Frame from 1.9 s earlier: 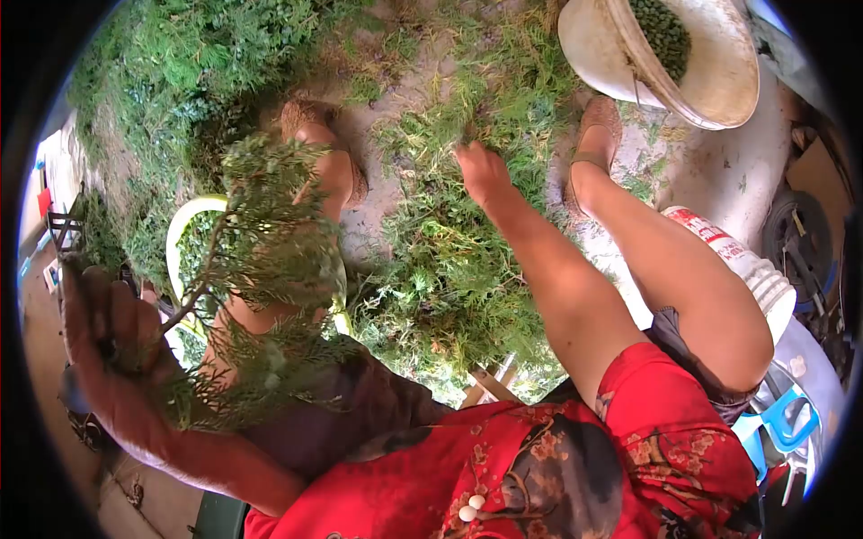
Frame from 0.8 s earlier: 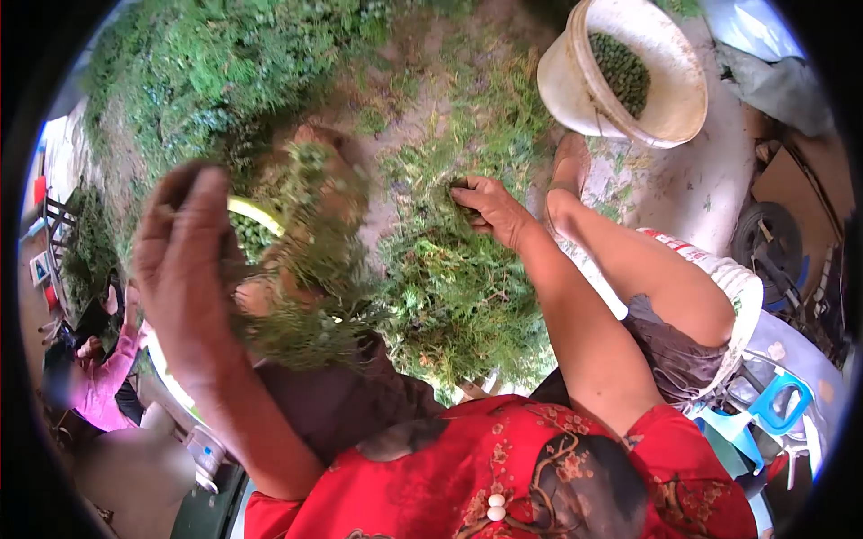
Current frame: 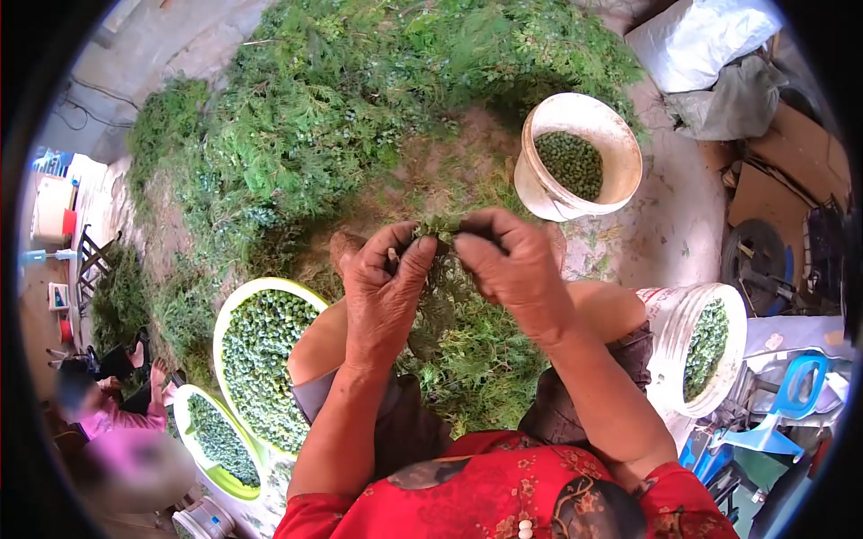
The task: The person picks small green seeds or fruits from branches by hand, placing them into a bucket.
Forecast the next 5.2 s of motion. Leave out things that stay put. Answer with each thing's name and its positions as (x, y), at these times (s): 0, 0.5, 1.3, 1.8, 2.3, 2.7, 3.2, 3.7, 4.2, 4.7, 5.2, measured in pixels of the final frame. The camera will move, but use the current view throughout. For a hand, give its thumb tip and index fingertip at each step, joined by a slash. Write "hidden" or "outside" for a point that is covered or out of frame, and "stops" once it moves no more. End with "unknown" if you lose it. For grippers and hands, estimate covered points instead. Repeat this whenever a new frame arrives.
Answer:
green cypress branch with seeds: (431, 307) (433, 318) (431, 319) (422, 282) (388, 243) (355, 274) (350, 284) (346, 289) (355, 277) (359, 246) (448, 474)
small green sprig with seeds: (436, 229) (442, 245) (447, 258) hidden hidden hidden hidden hidden hidden hidden hidden
left hand: (432, 247)/(425, 232) (447, 266)/(440, 257) (444, 269)/(440, 261) (310, 228)/(315, 227) (243, 242)/(247, 240) (222, 272)/(226, 253) (220, 275)/(226, 258) (220, 276)/(227, 262) (225, 265)/(232, 251) (299, 227)/(306, 222) (291, 281)/(302, 284)
right hand: (467, 236)/(464, 236) (462, 245)/(458, 245) (470, 244)/(467, 250) (607, 152)/(580, 154) (454, 243)/(455, 243) (437, 295)/(431, 294) (433, 278)/(434, 276) (430, 276)/(432, 278) (427, 315)/(428, 312) (438, 195)/(413, 211) (533, 307)/(523, 314)

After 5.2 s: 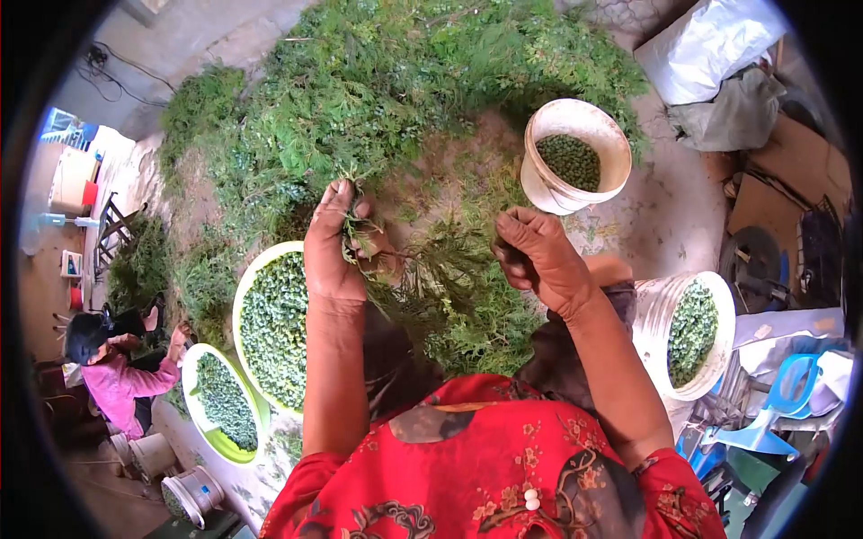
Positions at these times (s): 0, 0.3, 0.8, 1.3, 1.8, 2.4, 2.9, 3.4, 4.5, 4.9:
green cypress branch with seeds: (431, 276) (405, 386) (345, 434) (346, 408) (381, 371) (362, 440) (362, 440) (362, 440) (300, 357) (309, 360)
left hand: (343, 188)/(349, 192) (278, 223)/(295, 216) (228, 311)/(239, 307) (244, 331)/(251, 323) (281, 345)/(287, 346) (276, 385)/(263, 377) (358, 383)/(353, 370) (335, 373)/(330, 371) (295, 327)/(303, 325) (322, 333)/(318, 331)
right hand: (504, 219)/(499, 229) (475, 294)/(470, 294) (369, 364)/(379, 341) (420, 307)/(391, 320) (463, 267)/(407, 295) (349, 341)/(331, 369) (349, 333)/(337, 354) (347, 360)/(344, 359) (429, 357)/(417, 369) (427, 373)/(405, 388)

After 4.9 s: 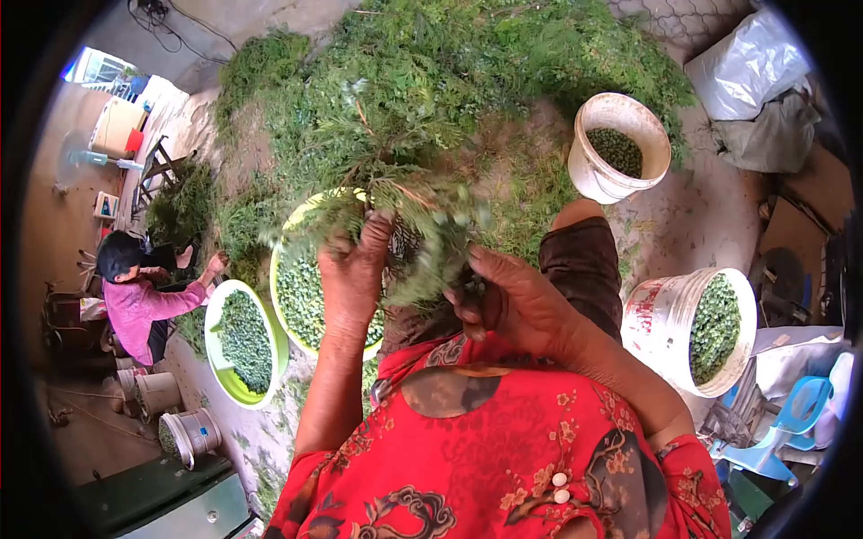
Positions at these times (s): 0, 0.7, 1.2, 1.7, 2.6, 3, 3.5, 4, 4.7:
green cypress branch with seeds: (384, 195) (417, 231) (393, 242) hidden hidden (380, 296) (388, 250) (394, 167) (417, 228)
left hand: (384, 215)/(380, 216) (392, 256)/(387, 244) (464, 311)/(464, 283) (466, 303)/(466, 294) (503, 340)/(512, 317) (519, 390)/(547, 366) (450, 307)/(448, 297) (406, 190)/(405, 210) (409, 224)/(413, 229)
right hand: (479, 251)/(454, 269) (470, 302)/(466, 298) (484, 290)/(482, 287) (560, 245)/(541, 248) (481, 224)/(483, 243) (430, 320)/(442, 291) (474, 285)/(457, 277) (483, 279)/(470, 266) (495, 310)/(508, 245)

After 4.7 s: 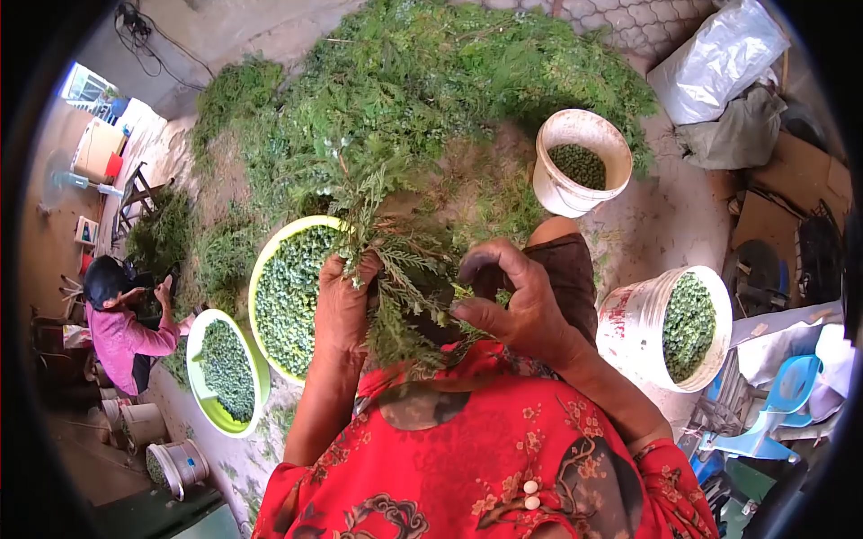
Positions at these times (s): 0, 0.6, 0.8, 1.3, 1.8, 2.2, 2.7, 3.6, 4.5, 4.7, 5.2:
green cypress branch with seeds: (378, 249) (396, 250) (382, 230) (398, 229) (395, 227) (376, 221) (403, 217) (408, 220) (394, 237) (394, 237) (415, 240)
left hand: (374, 248)/(379, 252) (402, 250)/(387, 235) (370, 246)/(354, 227) (395, 231)/(385, 228) (393, 232)/(387, 232) (407, 243)/(390, 231) (434, 272)/(420, 247) (409, 234)/(410, 229) (371, 243)/(378, 230) (393, 240)/(388, 224) (398, 230)/(384, 217)
right hand: (453, 320)/(464, 261) (432, 281)/(428, 289) (459, 277)/(449, 287) (455, 278)/(444, 263) (437, 273)/(429, 276) (443, 271)/(437, 278) (430, 265)/(428, 237) (442, 281)/(443, 301) (454, 263)/(457, 238) (445, 273)/(448, 245) (523, 227)/(522, 214)

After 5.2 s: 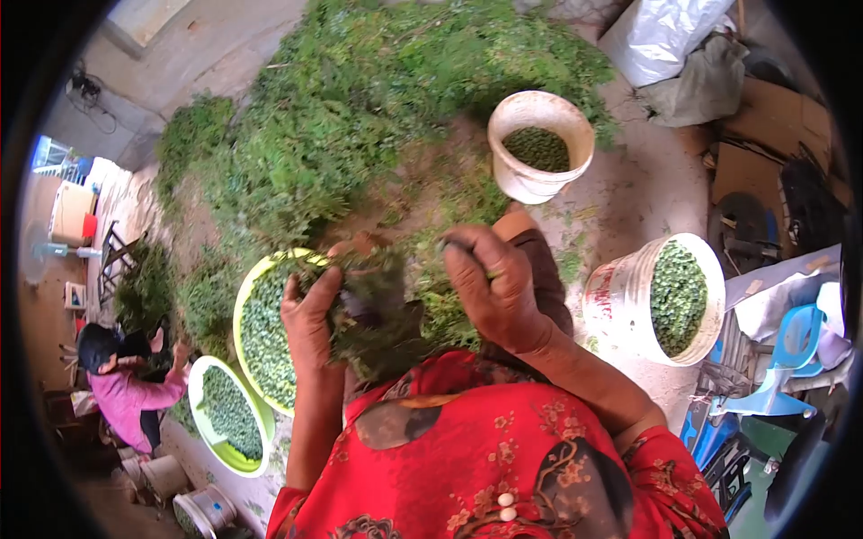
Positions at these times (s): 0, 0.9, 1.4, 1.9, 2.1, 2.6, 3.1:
green cypress branch with seeds: (357, 276) (357, 260) (337, 270) (328, 263) (345, 262) (340, 235) (347, 233)
left hand: (336, 272)/(325, 257) (355, 263)/(350, 241) (349, 274)/(344, 255) (312, 256)/(306, 250) (342, 264)/(331, 245) (288, 267)/(308, 256) (346, 271)/(353, 251)
right hand: (455, 252)/(453, 237) (433, 253)/(408, 244) (400, 295)/(403, 279) (419, 282)/(414, 277) (382, 293)/(374, 274) (563, 122)/(550, 140) (418, 251)/(420, 248)

